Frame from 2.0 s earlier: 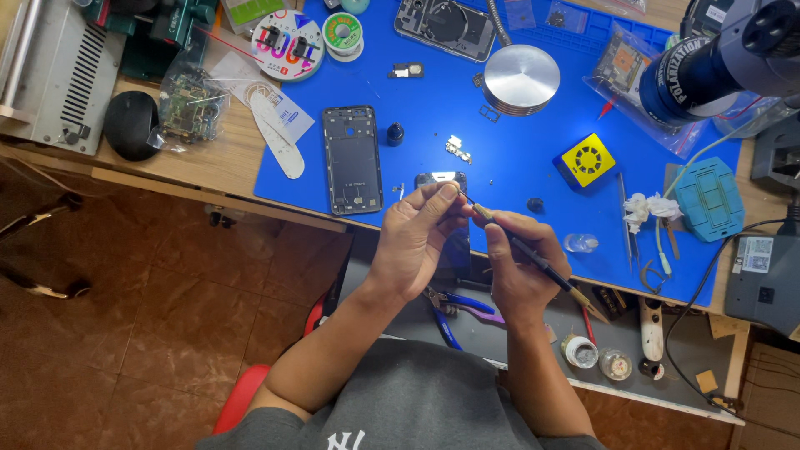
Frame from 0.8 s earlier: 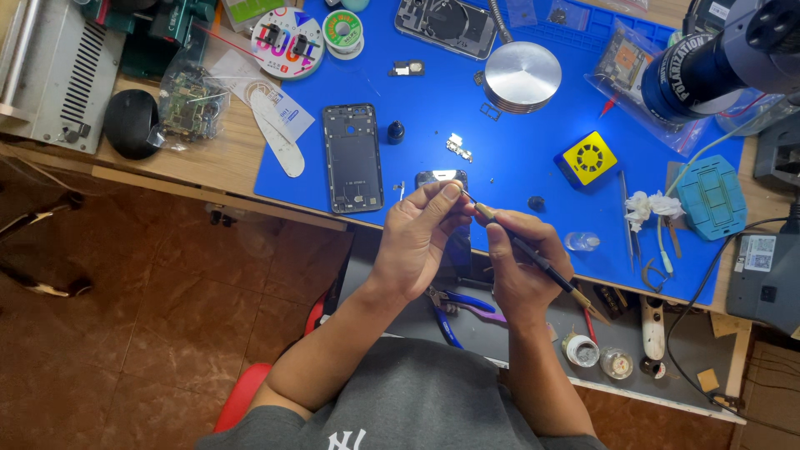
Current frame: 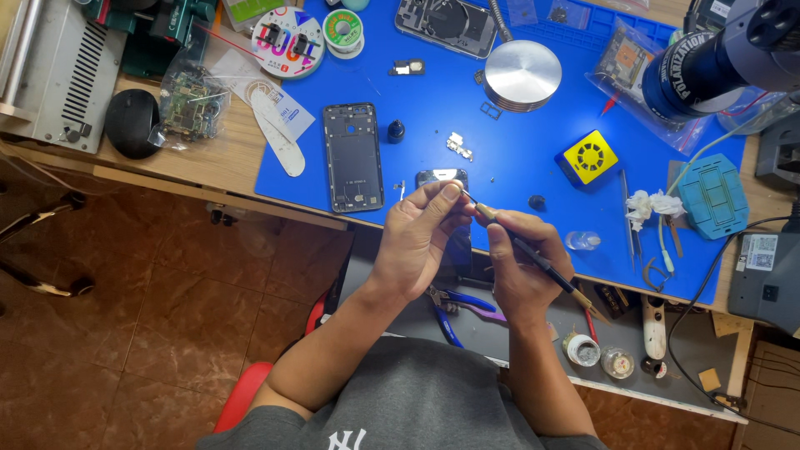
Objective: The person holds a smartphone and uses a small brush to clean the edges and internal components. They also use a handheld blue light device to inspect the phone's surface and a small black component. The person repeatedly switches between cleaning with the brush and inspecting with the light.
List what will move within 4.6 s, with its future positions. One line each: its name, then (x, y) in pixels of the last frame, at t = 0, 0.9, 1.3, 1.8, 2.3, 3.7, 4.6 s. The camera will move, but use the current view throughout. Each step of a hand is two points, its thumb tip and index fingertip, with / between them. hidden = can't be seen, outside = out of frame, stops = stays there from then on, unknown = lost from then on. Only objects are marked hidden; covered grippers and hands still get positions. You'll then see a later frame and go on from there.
thin black and gold brush tool: (536, 257) (538, 259) (539, 260) (554, 270) (529, 263) (519, 276) (519, 276)
yellow and blue cube UV lamp: (586, 159) (586, 159) (586, 159) (586, 159) (586, 159) (586, 159) (522, 214)
tiny phone component: (462, 188) (463, 188) (463, 189) (461, 189) (472, 202) (454, 201) (502, 217)
left hand: (452, 189)/(461, 185) (453, 189)/(462, 185) (453, 189)/(462, 185) (452, 190)/(459, 185) (464, 199)/(471, 193) (447, 202)/(454, 197) (496, 215)/(503, 213)
right hand: (494, 226)/(503, 219) (494, 227)/(502, 219) (496, 228)/(505, 223) (527, 236)/(527, 229) (499, 221)/(504, 209) (576, 180)/(608, 155) (523, 215)/(513, 176)

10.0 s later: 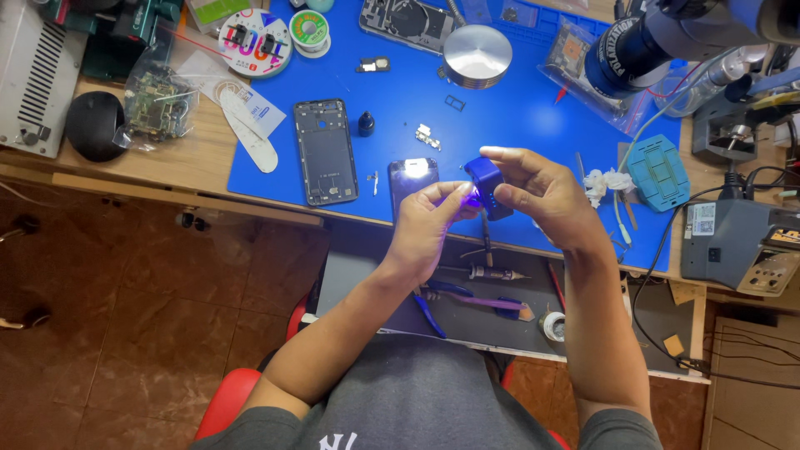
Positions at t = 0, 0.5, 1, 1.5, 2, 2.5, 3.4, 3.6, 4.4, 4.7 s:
yellow and blue cube UV lamp: (489, 188) (499, 183) (508, 185) (515, 189) (521, 190) (561, 147) (552, 151) stops
tiny phone component: (474, 190) (483, 186) (489, 186) (496, 190) (502, 190) (498, 194) (476, 193) hidden hidden hidden
left hand: (469, 186)/(474, 187) (479, 183)/(483, 183) (488, 183)/(492, 183) (494, 187)/(498, 187) (500, 188)/(502, 187) (490, 192)/(501, 194) (469, 191)/(475, 187) (407, 171)/(407, 155) (302, 170)/(290, 156) (297, 172)/(287, 158)
right hand: (494, 192)/(485, 150) (503, 191)/(494, 148) (511, 195)/(505, 149) (521, 199)/(513, 154) (526, 197)/(519, 155) (539, 157)/(572, 117) (477, 193)/(476, 194) (486, 153)/(488, 149) (370, 172)/(377, 168) (346, 166)/(360, 167)

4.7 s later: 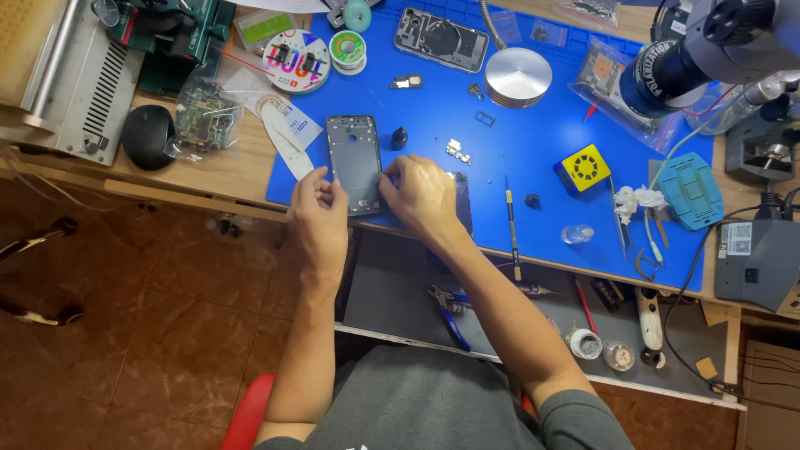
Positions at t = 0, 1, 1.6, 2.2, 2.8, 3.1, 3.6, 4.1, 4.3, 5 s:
thin black and gold brush tool: (512, 229) (515, 221) (482, 154) (479, 146) (473, 140) (474, 141) (519, 178) (530, 218) (525, 230) (515, 232)
dark gray phone back housing: (355, 165) (333, 171) (317, 151) (315, 155) (325, 161) (332, 165) (373, 174) (441, 197) (446, 202) (454, 207)
left hand: (333, 185)/(324, 171) (315, 180)/(318, 164) (305, 169)/(316, 155) (291, 175)/(290, 135) (275, 168)/(304, 146) (296, 172)/(323, 155) (374, 215)/(373, 161) (456, 256)/(447, 182) (467, 261)/(451, 182) (466, 241)/(457, 183)
right hand: (379, 180)/(392, 180) (516, 250)/(519, 234) (459, 147)/(460, 139) (455, 140)/(455, 133) (451, 136)/(450, 132) (456, 136)/(453, 135) (512, 170)/(501, 171) (505, 209)/(509, 198) (492, 215)/(499, 210) (484, 207)/(494, 206)

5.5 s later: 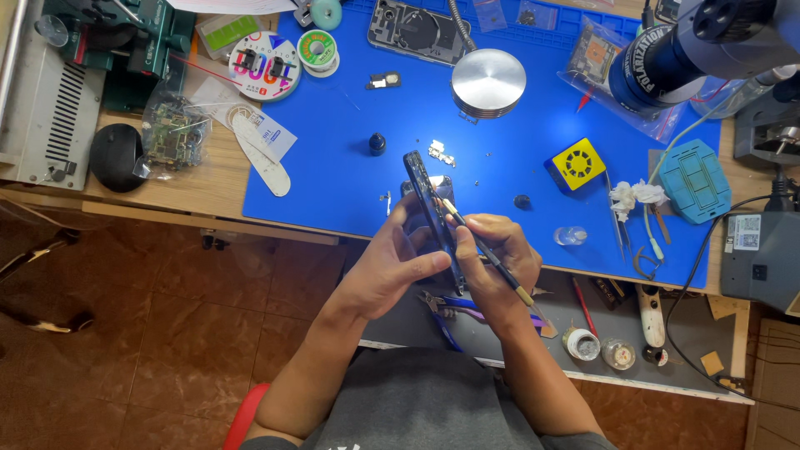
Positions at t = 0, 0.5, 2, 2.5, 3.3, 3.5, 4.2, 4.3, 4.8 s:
right hand: (461, 228)/(472, 227) (461, 229)/(473, 228) (458, 230)/(468, 229) (456, 230)/(466, 229) (450, 234)/(458, 231) stops

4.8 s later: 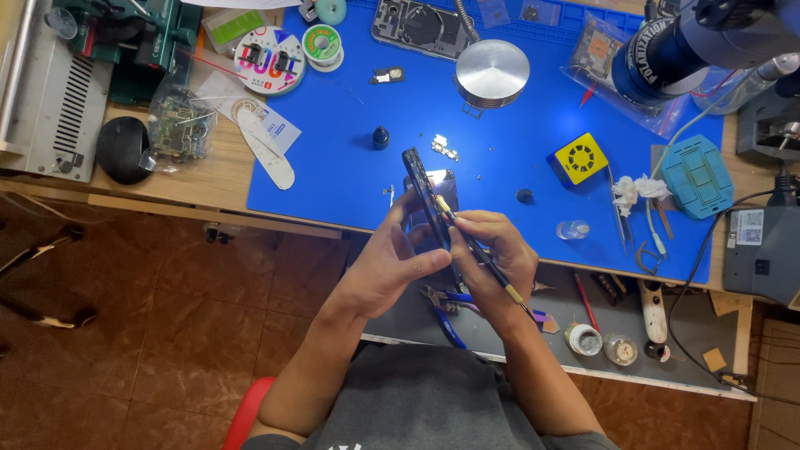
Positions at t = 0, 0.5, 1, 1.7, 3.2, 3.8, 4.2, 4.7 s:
thin black and gold brush tool: (485, 255) (490, 257) (528, 220) (503, 210) (450, 166) (505, 208) (513, 242) (502, 234)
dark gray phone back housing: (432, 216) (430, 217) (425, 181) (394, 198) (345, 193) (401, 198) (438, 209) (441, 214)
left hand: (449, 260)/(430, 185) (447, 257)/(437, 189) (419, 202)/(446, 174) (399, 230)/(406, 182) (361, 224)/(352, 181) (413, 238)/(403, 180) (452, 253)/(441, 185) (455, 258)/(438, 183)
right hand: (452, 230)/(458, 224) (457, 228)/(464, 223) (490, 189)/(492, 182) (456, 184)/(458, 166) (403, 147)/(405, 136) (475, 190)/(470, 180) (469, 213)/(476, 200) (465, 209)/(472, 193)

